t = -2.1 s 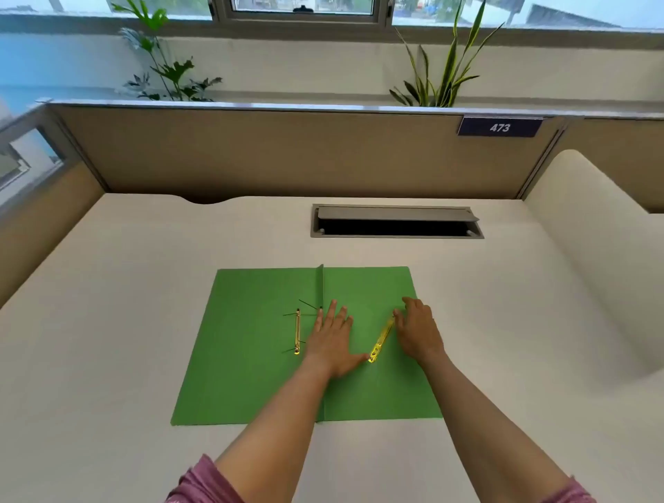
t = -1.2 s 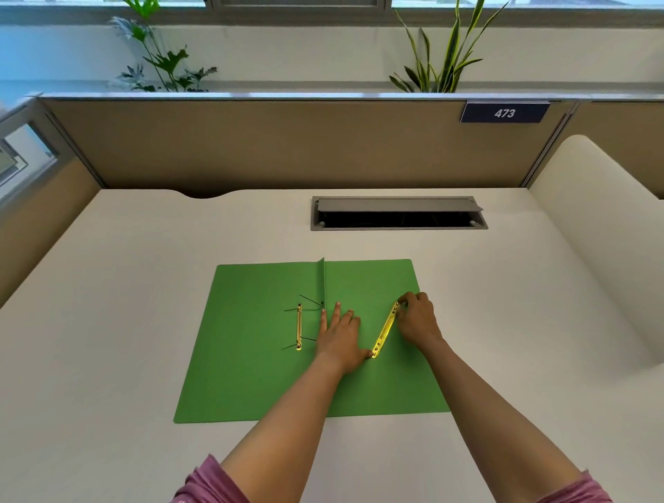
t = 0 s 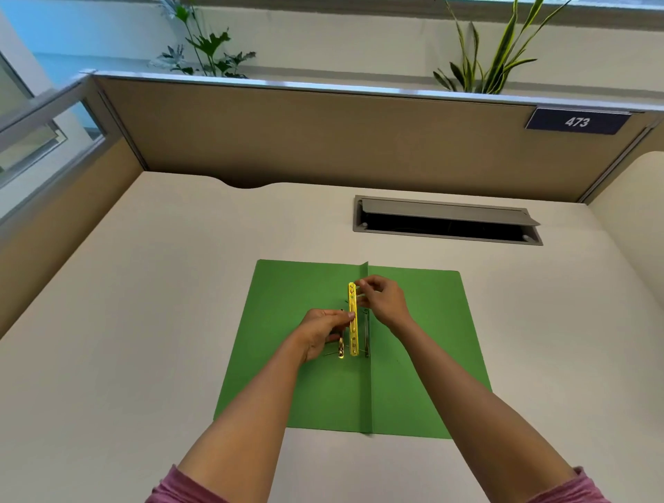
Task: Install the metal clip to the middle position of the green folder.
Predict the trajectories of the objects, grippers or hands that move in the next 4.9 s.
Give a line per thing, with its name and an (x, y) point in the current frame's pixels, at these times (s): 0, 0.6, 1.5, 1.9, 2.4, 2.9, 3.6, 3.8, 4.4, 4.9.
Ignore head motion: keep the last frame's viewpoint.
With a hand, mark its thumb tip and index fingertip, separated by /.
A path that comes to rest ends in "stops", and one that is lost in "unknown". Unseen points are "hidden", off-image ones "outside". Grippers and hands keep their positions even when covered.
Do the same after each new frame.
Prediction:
gold metal clip bar: (353, 318) (350, 318) (351, 321) (352, 323) (352, 324) (355, 331) (368, 336) stops
left hand: (354, 320)/(353, 321) (351, 318)/(351, 318) (353, 320)/(352, 323) (354, 321)/(353, 324) (354, 324)/(352, 326) (357, 330)/(354, 331) (364, 335)/(363, 321) (370, 337)/(369, 323) stops
right hand: (362, 287)/(359, 287) (358, 305)/(356, 305) (355, 350)/(356, 344) (352, 350)/(350, 346) (355, 348)/(354, 343) (368, 349)/(371, 340) (381, 340)/(381, 339) (381, 340)/(380, 340) (378, 323)/(380, 321) (372, 311)/(373, 308)

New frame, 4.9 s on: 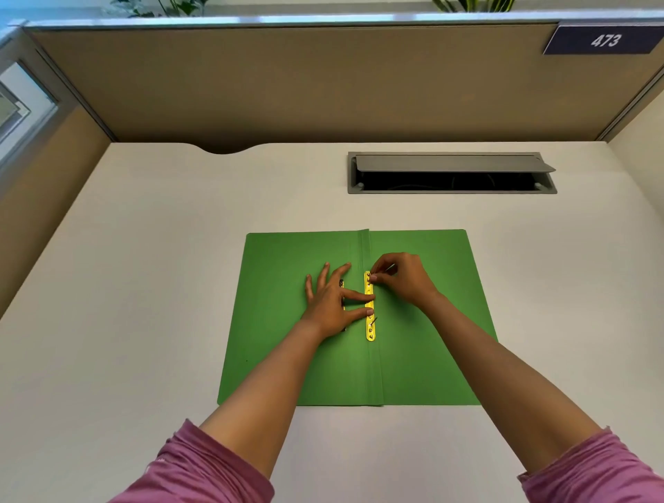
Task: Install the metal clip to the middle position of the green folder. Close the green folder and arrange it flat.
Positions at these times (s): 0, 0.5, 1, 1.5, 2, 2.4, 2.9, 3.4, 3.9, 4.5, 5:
left hand: (373, 310)/(372, 294) (373, 309)/(372, 295) (374, 309)/(372, 294) (374, 309)/(372, 295) (373, 310)/(372, 297) (373, 311)/(370, 297) (369, 309)/(370, 297) (372, 311)/(371, 297) (372, 311)/(370, 299) (372, 314)/(368, 302) (311, 301)/(287, 296)
right hand: (373, 280)/(374, 277) (371, 278)/(371, 272) (365, 269)/(368, 263) (365, 272)/(380, 274) (375, 330)/(382, 328) (386, 330)/(379, 328) (374, 328)/(369, 318) (368, 371)/(367, 370) (392, 361)/(385, 344) (446, 339)/(457, 313) (445, 339)/(456, 312)

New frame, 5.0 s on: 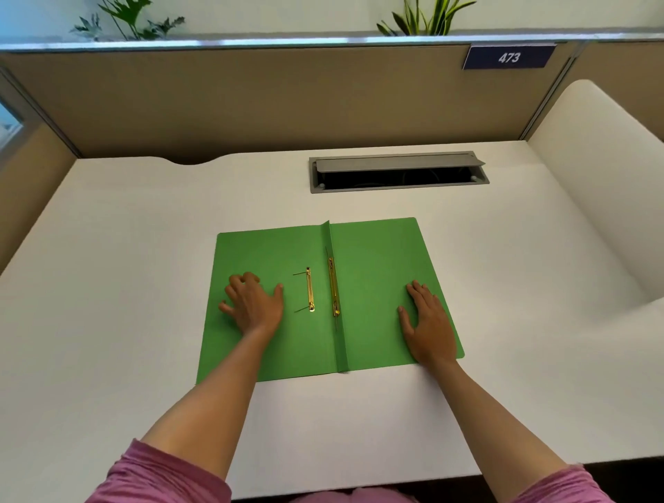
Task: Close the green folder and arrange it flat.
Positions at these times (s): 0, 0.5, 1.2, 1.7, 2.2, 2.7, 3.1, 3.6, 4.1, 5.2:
green folder: (325, 297) (325, 297) (327, 295) (330, 288) (345, 281) (359, 284) (384, 274) (388, 292) stops
left hand: (281, 286)/(259, 284) (246, 287)/(206, 294) (205, 277)/(180, 288) (221, 171)/(238, 191) (287, 172)/(291, 199) (322, 214)/(331, 232) (353, 265)/(333, 258) (359, 309)/(330, 262) (359, 310)/(329, 261) (354, 302)/(355, 287)
right hand: (402, 308)/(410, 285) (403, 309)/(411, 286) (403, 308)/(412, 286) (402, 309)/(412, 286) (407, 302)/(411, 285) (373, 203)/(366, 199) (400, 214)/(406, 196) (431, 281)/(437, 258) (420, 296)/(429, 274) (418, 296)/(428, 272)

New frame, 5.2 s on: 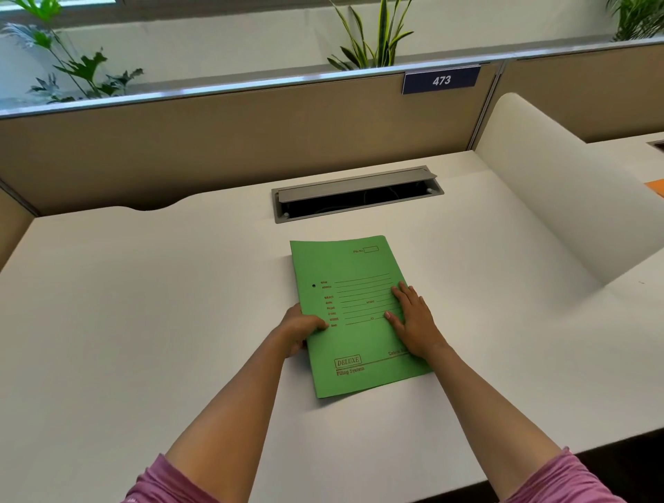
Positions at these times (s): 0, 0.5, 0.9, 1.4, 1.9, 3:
green folder: (359, 310) (346, 301) (298, 282) (236, 276) (207, 268) (202, 260)
left hand: (326, 326)/(325, 311) (305, 305)/(307, 293) (257, 290)/(259, 283) (199, 285)/(185, 285) (193, 292)/(154, 275) (231, 285)/(185, 273)
right hand: (387, 311)/(395, 286) (380, 303)/(411, 276) (349, 301)/(355, 285) (287, 291)/(298, 265) (245, 292)/(258, 262) (234, 298)/(242, 268)

